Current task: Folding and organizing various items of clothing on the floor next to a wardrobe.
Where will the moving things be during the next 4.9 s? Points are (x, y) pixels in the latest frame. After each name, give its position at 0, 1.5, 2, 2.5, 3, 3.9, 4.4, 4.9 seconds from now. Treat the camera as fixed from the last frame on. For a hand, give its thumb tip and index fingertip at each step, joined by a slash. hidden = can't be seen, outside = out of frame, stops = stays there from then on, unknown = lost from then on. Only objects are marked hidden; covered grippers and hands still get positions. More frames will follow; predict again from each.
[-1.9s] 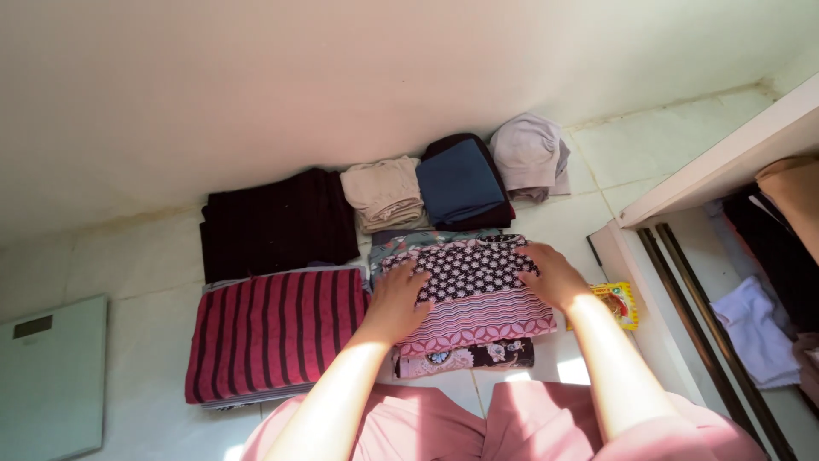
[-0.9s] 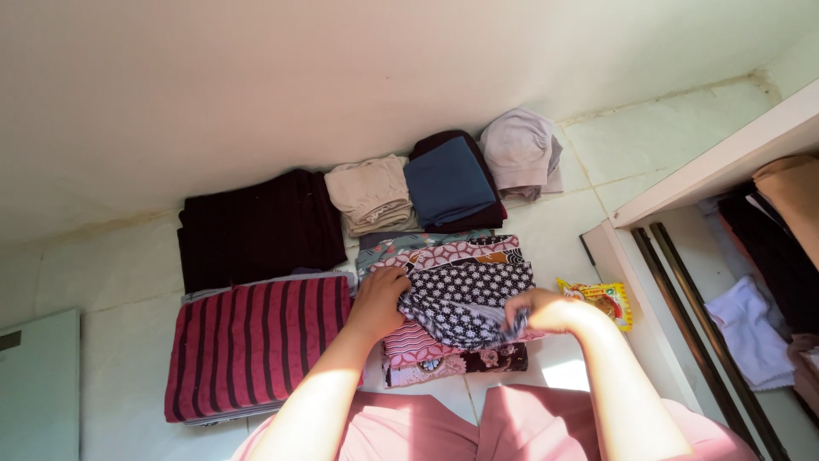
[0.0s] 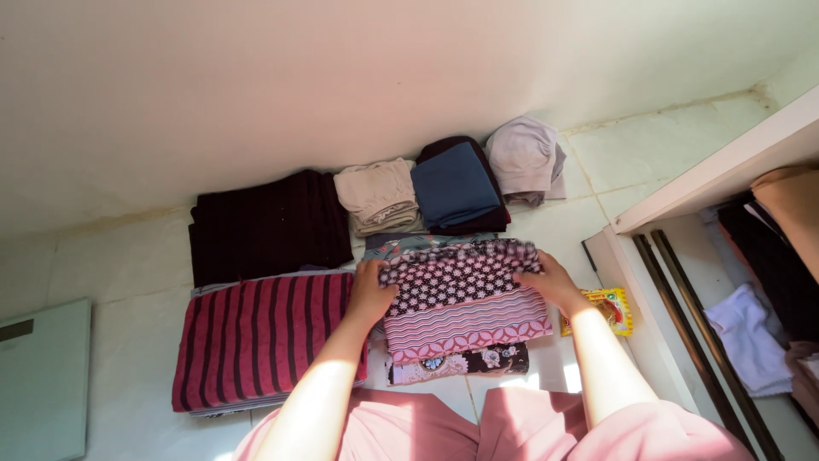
pink batik patterned cloth: (463, 301) (453, 291) (447, 290) (445, 292) (455, 283) (418, 308) (290, 339) (266, 346)
left hand: (399, 287)/(387, 265) (453, 296)/(436, 258) (396, 264)/(359, 250) (402, 271)/(401, 261) (401, 271)/(385, 254) (356, 284)/(351, 249) (213, 342)/(216, 344) (226, 329)/(188, 311)
right hand: (513, 277)/(514, 260) (452, 289)/(453, 255) (490, 268)/(517, 251) (462, 275)/(486, 243) (510, 258)/(533, 245) (501, 266)/(463, 259) (334, 326)/(348, 299) (283, 347)/(291, 290)

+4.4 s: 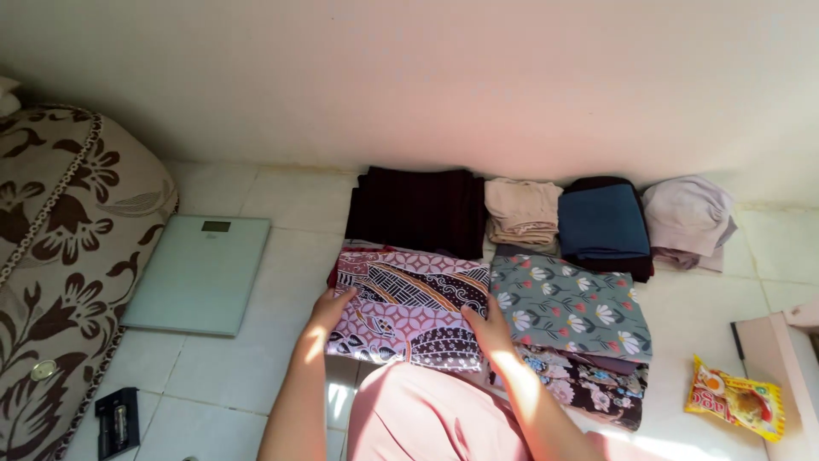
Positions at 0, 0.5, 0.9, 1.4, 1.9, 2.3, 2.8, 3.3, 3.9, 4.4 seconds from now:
pink batik patterned cloth: (409, 309) (401, 304) (414, 303) (413, 291) stops
grey-green tulip print cloth: (569, 307) (569, 307) (569, 307) (625, 306) (769, 280) (661, 324) (643, 317) (670, 314) (619, 327) (612, 324)
left hand: (352, 286)/(351, 289) (381, 277)/(359, 252) (418, 304)/(404, 259) (526, 332)/(531, 308) (554, 265)/(563, 254) (525, 358)/(536, 335) (547, 304)/(548, 275) (548, 345)/(554, 333) (529, 298)/(517, 276) (521, 306)/(515, 273)
right hand: (465, 310)/(480, 292) (427, 309)/(449, 264) (448, 325)/(461, 284) (634, 347)/(620, 318) (700, 282)/(700, 269) (665, 384)/(658, 364) (639, 312)/(651, 296) (643, 405)/(638, 394) (638, 354)/(653, 347) (641, 365)/(644, 369)

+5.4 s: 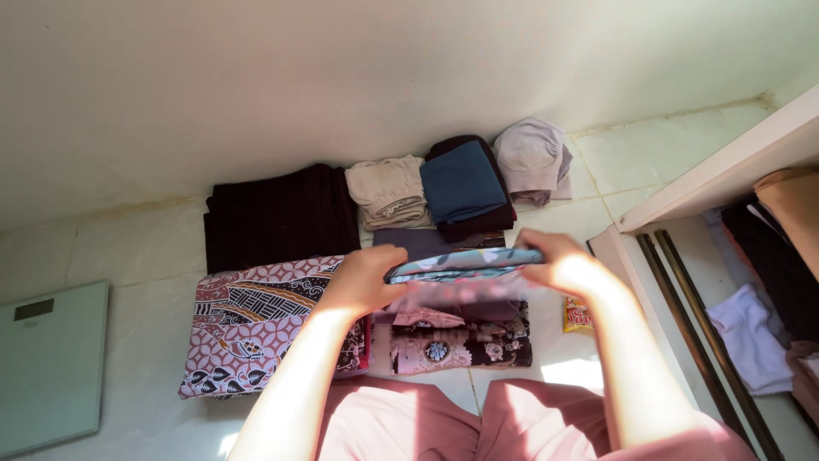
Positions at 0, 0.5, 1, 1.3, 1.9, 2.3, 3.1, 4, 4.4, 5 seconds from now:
grey-green tulip print cloth: (463, 269) (461, 300) (465, 306) (464, 301) (437, 259) (260, 308) (257, 321) (276, 313) stops
slate purple cloth with brown striped motif: (433, 241) (433, 241) (433, 241) (433, 241) (433, 241) (433, 241) (433, 241) (433, 273) (460, 264) (462, 302)
left hand: (406, 289)/(401, 267) (445, 303)/(444, 283) (436, 293)/(405, 253) (421, 279)/(389, 265) (350, 234)/(351, 237) (204, 302)/(187, 298) (287, 318)/(259, 280) (406, 316)/(411, 281) (388, 263)/(386, 249) (451, 282)/(436, 251)
right hand: (523, 276)/(520, 264) (488, 276)/(490, 255) (499, 290)/(525, 266) (507, 279)/(524, 271) (523, 229)/(517, 216) (333, 284)/(346, 270) (287, 335)/(292, 279) (480, 299)/(465, 277) (525, 239)/(528, 204) (459, 277)/(466, 245)

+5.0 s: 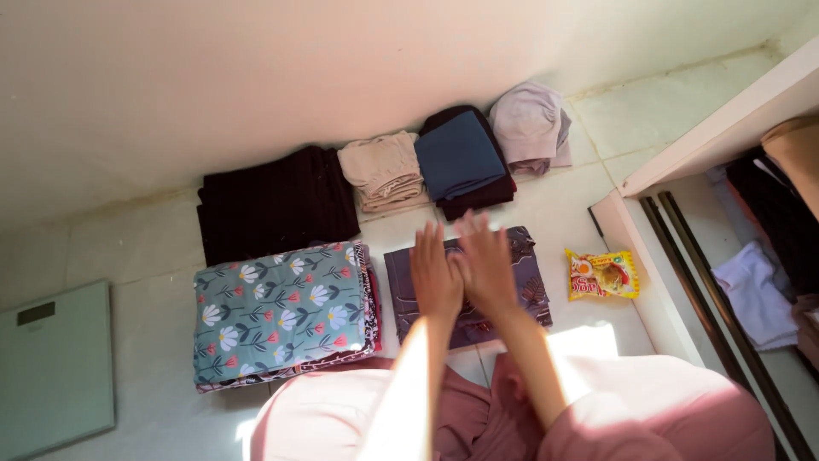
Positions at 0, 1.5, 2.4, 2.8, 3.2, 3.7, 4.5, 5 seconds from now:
slate purple cloth with brown striped motif: (466, 288) (464, 254) (458, 282) (454, 278) (463, 276) (506, 251) (274, 310) (256, 319)
left hand: (453, 268)/(436, 237) (415, 305)/(421, 297) (440, 269)/(417, 241) (430, 266)/(406, 246) (467, 312)/(472, 311) (423, 288)/(435, 278) (217, 354)/(227, 340) (224, 315)/(172, 297)
right hand: (460, 262)/(466, 229) (540, 299)/(532, 284) (492, 264)/(510, 237) (503, 278)/(534, 272) (508, 263)/(521, 268) (531, 254)/(520, 235) (324, 311)/(330, 284) (259, 319)/(264, 255)

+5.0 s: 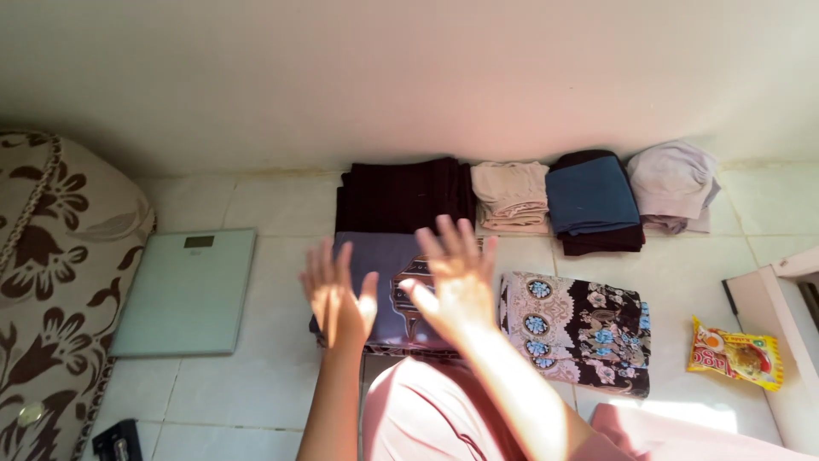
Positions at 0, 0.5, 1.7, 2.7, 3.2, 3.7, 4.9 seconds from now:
slate purple cloth with brown striped motif: (394, 289) (391, 287) (384, 275) stops
black floral garment with lace pattern: (576, 332) (576, 332) (580, 305) (594, 280) (562, 279) (572, 271) (772, 270)
left hand: (367, 279)/(336, 250) (406, 307)/(379, 255) (572, 331)/(580, 304) (567, 225)/(575, 207) (523, 318)/(513, 289) (541, 288)/(505, 278) (646, 185)/(579, 93)
right hand: (405, 289)/(429, 233) (420, 329)/(436, 265) (620, 282)/(617, 291) (605, 313)/(624, 294) (596, 315)/(618, 308) (605, 301)/(605, 298) (807, 168)/(789, 148)

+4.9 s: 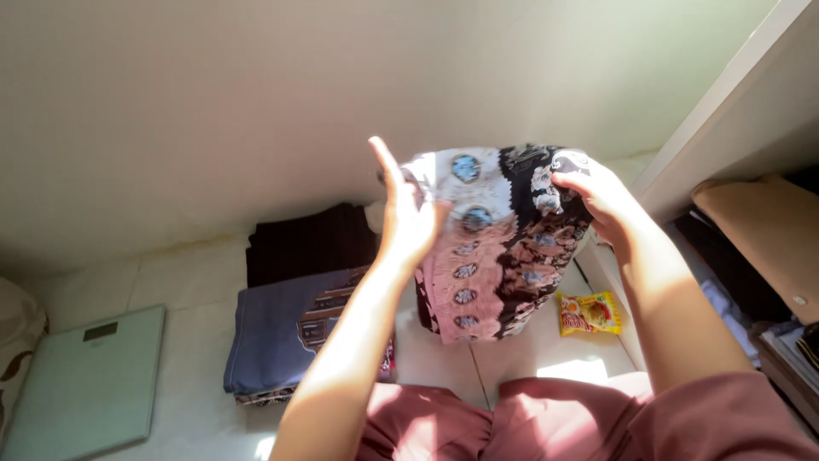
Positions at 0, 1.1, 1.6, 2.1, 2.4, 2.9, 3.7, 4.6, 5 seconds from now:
black floral garment with lace pattern: (496, 237) (496, 334) (482, 261) (480, 278) (472, 315) (471, 287) (468, 294) (472, 321) (467, 308)
left hand: (451, 201)/(377, 146) (442, 285)/(446, 283) (415, 185)/(421, 186) (430, 326)/(429, 330) (446, 355)/(422, 354) (413, 304)/(415, 294) (404, 304)/(404, 293) (426, 377)/(430, 371) (424, 343)/(423, 339)
right hand: (555, 172)/(548, 161) (553, 270)/(526, 266) (551, 198)/(539, 191) (549, 321)/(544, 317) (525, 355)/(531, 352) (532, 275)/(539, 261) (530, 298)/(525, 286) (551, 375)/(543, 359) (550, 329)/(541, 323)

